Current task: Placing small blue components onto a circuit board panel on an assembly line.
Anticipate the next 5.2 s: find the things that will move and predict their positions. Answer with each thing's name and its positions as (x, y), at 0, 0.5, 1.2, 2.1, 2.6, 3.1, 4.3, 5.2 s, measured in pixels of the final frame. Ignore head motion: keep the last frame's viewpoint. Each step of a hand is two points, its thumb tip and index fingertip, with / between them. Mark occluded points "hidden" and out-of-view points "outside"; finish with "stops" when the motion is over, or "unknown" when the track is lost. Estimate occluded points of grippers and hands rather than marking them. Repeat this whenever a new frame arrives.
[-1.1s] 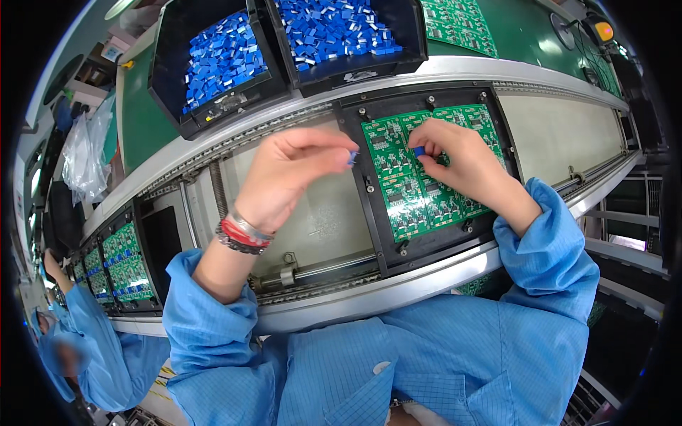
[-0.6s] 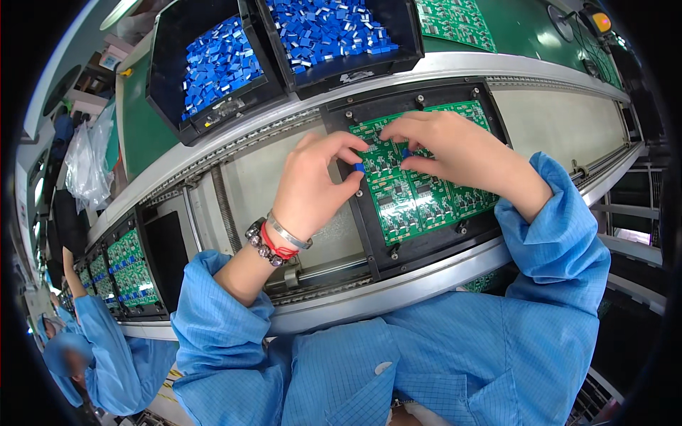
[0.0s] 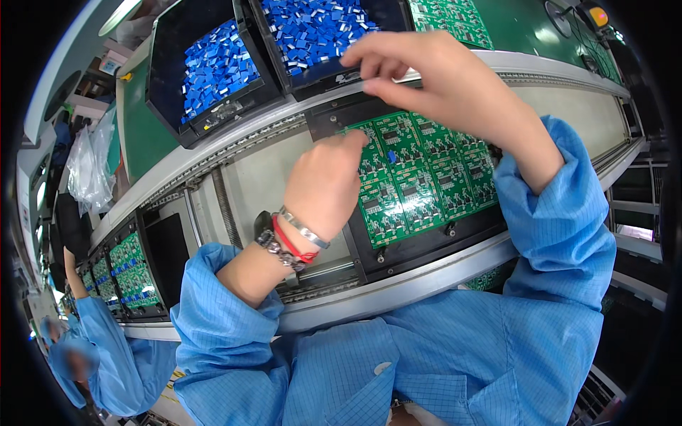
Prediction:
small blue component: (290, 194) (223, 224) stops
small blue component: hidden hidden hidden (330, 249) (328, 255) hidden (230, 287) (230, 287)
small blue component: hidden hidden hidden (364, 247) (349, 255) (259, 281) stops
left hand: (348, 170)/(360, 149) (245, 81)/(230, 63) (274, 61)/(278, 56) (330, 254)/(334, 244) (326, 258)/(331, 242) (310, 267)/(319, 248) (249, 82)/(249, 78) (195, 64)/(205, 53)
right hand: (370, 88)/(347, 63) (329, 60)/(324, 56) (403, 54)/(388, 50) (400, 231)/(384, 220) (380, 242)/(360, 239) (379, 232)/(351, 210) (367, 40)/(355, 32) (393, 182)/(379, 179)

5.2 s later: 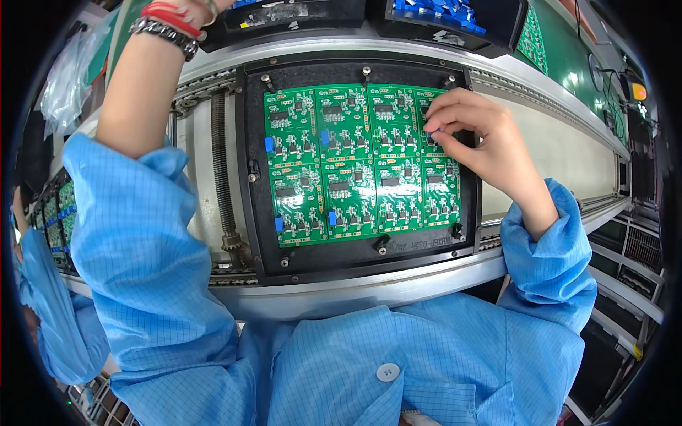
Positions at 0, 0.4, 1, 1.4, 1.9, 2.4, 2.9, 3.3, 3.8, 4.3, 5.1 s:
small blue component: (435, 133) (434, 132) (384, 118) stops
small blue component: hidden hidden (371, 103) (358, 115) (347, 117) (334, 119) (320, 122) stops
small blue component: hidden hidden hidden hidden hidden (386, 196) (366, 197) (350, 198) stops
small blue component: hidden hidden hidden hidden hidden hidden hidden hidden (283, 173) (281, 191) (295, 207)
left hand: outside outside (359, 98)/(366, 94) (342, 129)/(362, 105) (331, 129)/(358, 111) (339, 105)/(366, 74) outside outside (285, 178)/(290, 160) (285, 208)/(296, 175) (116, 294)/(102, 273)
right hand: (442, 136)/(432, 128) (439, 142)/(435, 125) (432, 71)/(424, 51) (432, 8)/(423, 4) outside (400, 202)/(390, 188) (385, 209)/(372, 193) (410, 149)/(400, 126) (418, 119)/(408, 108) (422, 111)/(410, 103) (388, 149)/(390, 117)

